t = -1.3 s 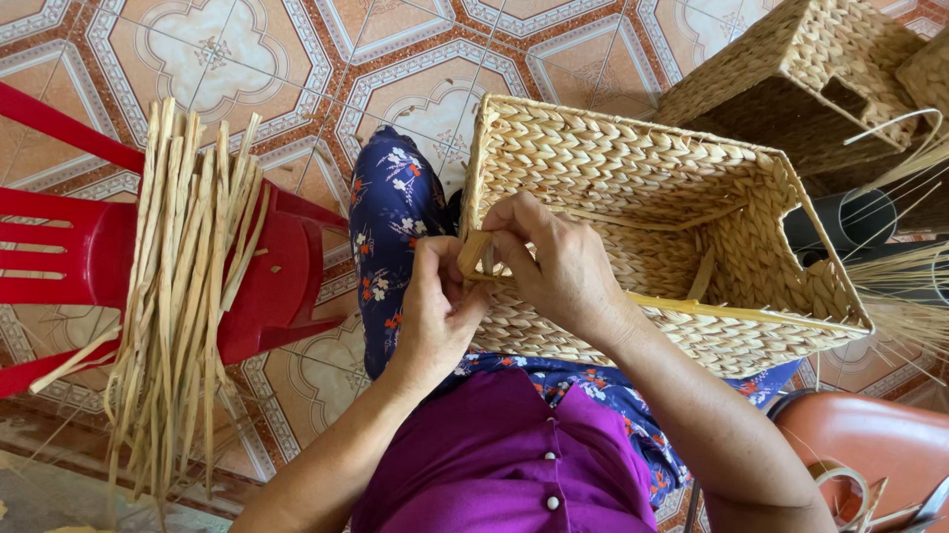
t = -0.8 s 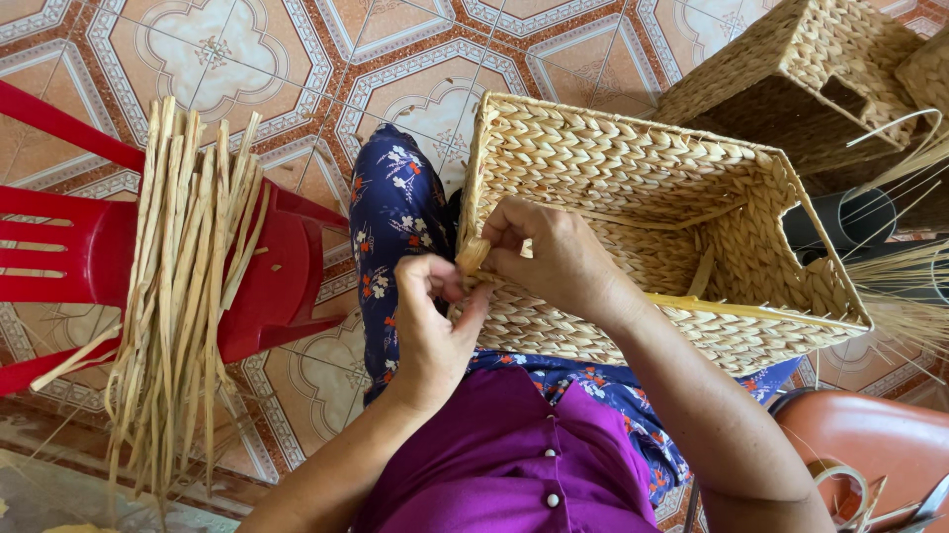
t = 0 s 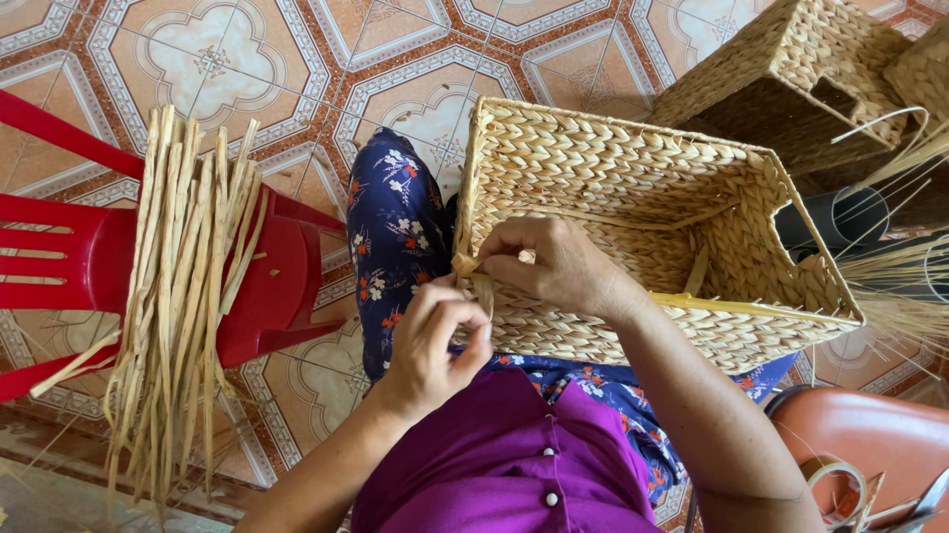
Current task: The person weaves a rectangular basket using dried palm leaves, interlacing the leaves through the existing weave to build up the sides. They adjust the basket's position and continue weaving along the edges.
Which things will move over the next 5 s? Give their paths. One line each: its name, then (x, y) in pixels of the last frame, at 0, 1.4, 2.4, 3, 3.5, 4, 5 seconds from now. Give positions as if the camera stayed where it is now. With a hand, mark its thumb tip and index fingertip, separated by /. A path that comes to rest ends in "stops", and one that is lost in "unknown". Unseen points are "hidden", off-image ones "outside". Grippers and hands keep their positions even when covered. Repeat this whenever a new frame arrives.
short dried leaf strip: (469, 271) (485, 240) (484, 261) (482, 266) (481, 272) (488, 293) (493, 253)
left hand: (492, 321)/(479, 316) (485, 262)/(472, 267) (488, 280)/(461, 257) (487, 284)/(459, 264) (491, 288)/(482, 280) (461, 284)/(461, 264) (488, 268)/(487, 271)
right hand: (488, 269)/(486, 259) (521, 229)/(506, 190) (489, 256)/(481, 246) (492, 263)/(483, 256) (493, 269)/(490, 267) (537, 288)/(521, 266) (507, 230)/(504, 209)

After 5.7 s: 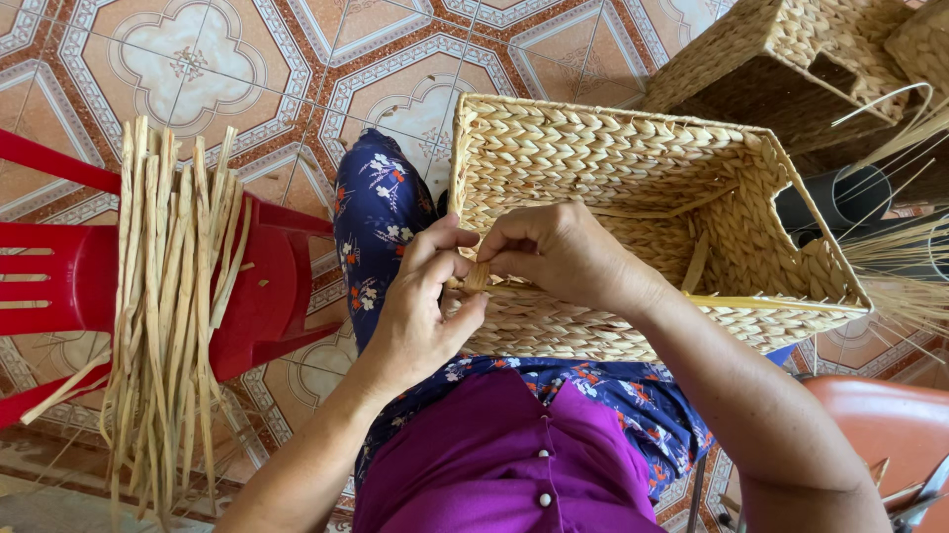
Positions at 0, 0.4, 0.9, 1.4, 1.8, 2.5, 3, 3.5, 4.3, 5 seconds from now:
rectangular woven basket with yellow rim: (644, 232) (642, 233) (641, 233) (640, 232) (640, 231) (643, 230) (624, 238) (615, 219) (626, 222) (643, 223)
long dried leaf strip: (695, 264) (695, 264) (695, 264) (695, 264) (695, 264) (695, 264) (695, 264) (695, 264) (642, 303) (625, 321)
left hand: (481, 298)/(469, 285) (484, 293)/(470, 269) (486, 301)/(474, 280) (483, 280)/(475, 280) (481, 278)/(472, 261) (485, 275)/(492, 268) (511, 311)/(514, 305) (480, 289)/(478, 282) (488, 281)/(488, 272) (650, 368)/(661, 351)
right hand: (494, 267)/(488, 256) (489, 270)/(487, 261) (497, 285)/(497, 268) (522, 316)/(503, 294) (513, 326)/(499, 312) (495, 306)/(509, 294) (829, 299)/(833, 263) (779, 321)/(787, 287) (672, 288)/(674, 284) (660, 434)/(638, 440)

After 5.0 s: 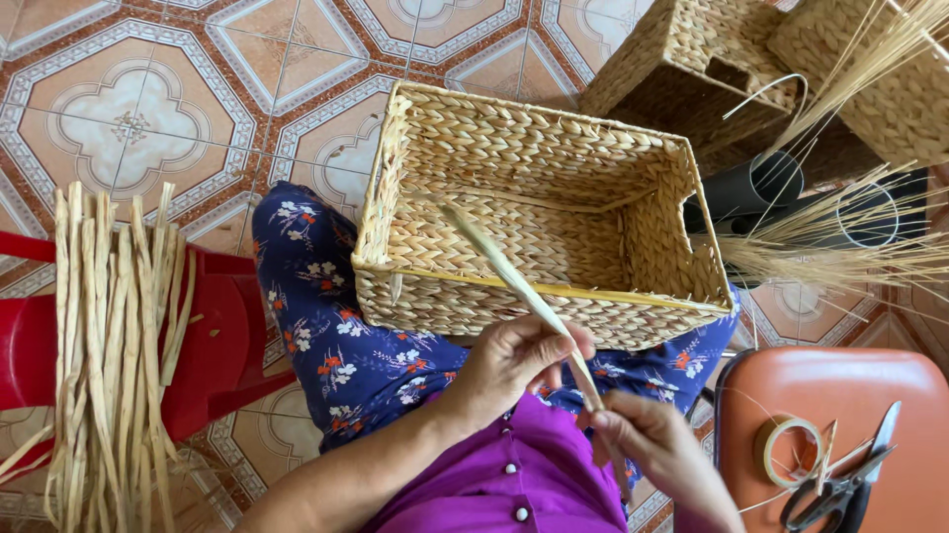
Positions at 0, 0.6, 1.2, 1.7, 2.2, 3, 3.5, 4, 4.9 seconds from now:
rectangular woven basket with yellow rim: (541, 219) (541, 219) (523, 234) (520, 235) (520, 241) (515, 237) stops
long dried leaf strip: (541, 311) (475, 307) (398, 234) (383, 233) (376, 252) (599, 120) (504, 197) (501, 216) (446, 231)
left hand: (568, 352)/(580, 335) (442, 268)/(457, 262) (498, 105)/(490, 97) (503, 118)/(489, 126) (498, 139)/(485, 135) (595, 154)/(582, 142) (581, 165)/(574, 150) (576, 142)/(567, 144) (426, 130)/(423, 113)
right hand: (603, 417)/(587, 426) (683, 324)/(671, 302) (558, 149)/(566, 112) (542, 140)/(546, 118) (530, 154)/(543, 131) (621, 157)/(629, 131) (618, 165)/(632, 137) (651, 154)/(659, 141) (504, 147)/(503, 110)

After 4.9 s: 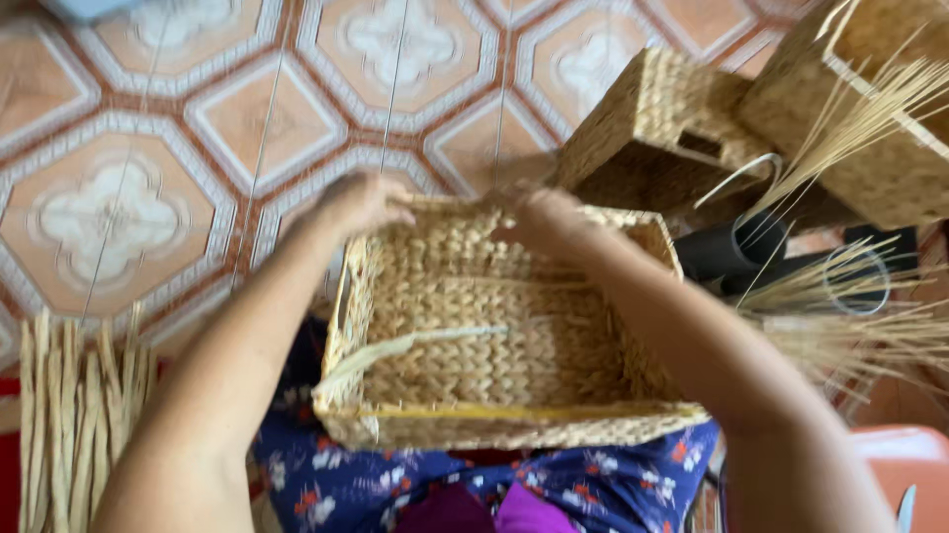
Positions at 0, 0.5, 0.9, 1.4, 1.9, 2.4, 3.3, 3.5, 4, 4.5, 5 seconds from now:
rectangular woven basket with yellow rim: (504, 323) (495, 332) (491, 329) (511, 320) (532, 321) (536, 326) (534, 318) (534, 318) (534, 318) (539, 322) (544, 317)
long dried leaf strip: (437, 335) (437, 335) (437, 335) (437, 335) (462, 334) (453, 336) (668, 461) (691, 481) outside (651, 444) (621, 477)
left hand: (413, 225)/(409, 208) (409, 227)/(397, 200) (397, 221)/(384, 204) (363, 260)/(365, 250) (395, 374)/(385, 361) (370, 356)/(364, 357) outside/(490, 524) outside/(470, 532) (435, 493)/(437, 471) (396, 384)/(396, 372) (389, 388)/(396, 379)
right hand: (492, 240)/(489, 201) (476, 228)/(481, 203) (519, 233)/(553, 214) (625, 305)/(608, 252) (669, 391)/(657, 381) (667, 388)/(657, 378) (789, 450)/(763, 444) (901, 472)/(887, 458) (929, 481)/(931, 470) (640, 485)/(647, 467) (438, 408)/(446, 397)

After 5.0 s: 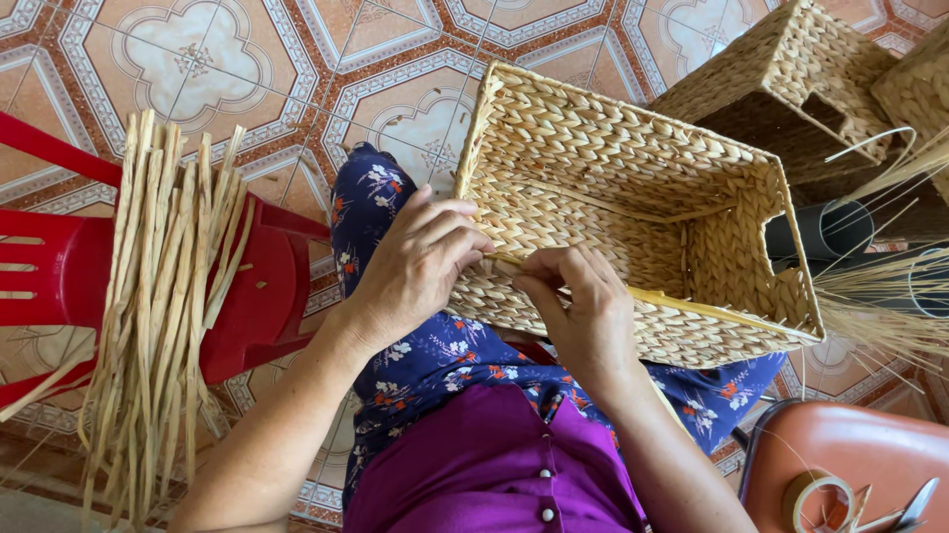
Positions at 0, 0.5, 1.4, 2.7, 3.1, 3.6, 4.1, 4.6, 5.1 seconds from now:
long dried leaf strip: (660, 397) (650, 395) (646, 393) (629, 344) (725, 275) (665, 89) (658, 95) (546, 128) (596, 108)
left hand: (472, 251)/(482, 242) (462, 256)/(484, 248) (486, 267)/(487, 248) (488, 247)/(478, 238) (495, 246)/(482, 241) (498, 252)/(485, 252) (499, 246)/(486, 241) (496, 241)/(487, 221) (496, 241)/(488, 233)
right hand: (519, 278)/(532, 267) (505, 272)/(522, 265) (494, 256)/(501, 254) (680, 390)/(663, 334) (929, 301)/(909, 287) unknown

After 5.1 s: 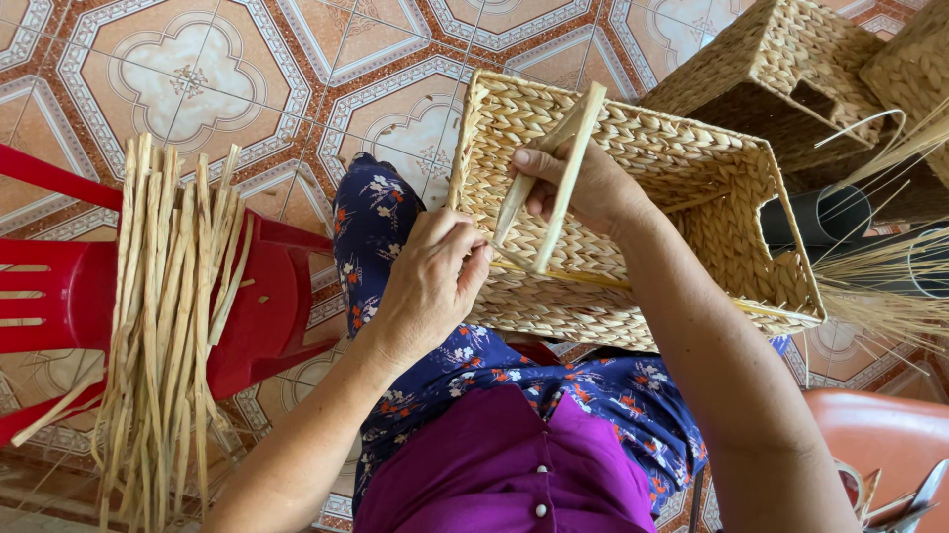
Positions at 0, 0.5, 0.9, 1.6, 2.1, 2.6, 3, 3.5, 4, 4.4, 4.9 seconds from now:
rectangular woven basket with yellow rim: (626, 216) (627, 215) (626, 212) (629, 210) (624, 211) (628, 214) (625, 217) (621, 217) (625, 218) (612, 228) (616, 245)
long dried leaf strip: (581, 116) (568, 109) (565, 119) (556, 124) (518, 125) (533, 160) (487, 204) (525, 398) (677, 398) (751, 288) (769, 282)
left hand: (489, 250)/(481, 243) (490, 271)/(479, 257) (488, 271)/(475, 250) (491, 252)/(479, 247) (500, 268)/(481, 263) (493, 243)/(482, 247) (492, 250)/(474, 251) (492, 252)/(475, 253) (486, 275)/(491, 261) (474, 265)/(481, 254) (473, 256)/(472, 246)
right hand: (519, 153)/(518, 173) (508, 180)/(505, 185) (504, 182)/(504, 188) (493, 194)/(491, 196) (487, 202)/(485, 205) (504, 285)/(511, 258) (502, 359)/(502, 353) (512, 359)/(500, 340) (849, 377)/(836, 365) (812, 276)/(794, 268) (777, 265)/(759, 264)

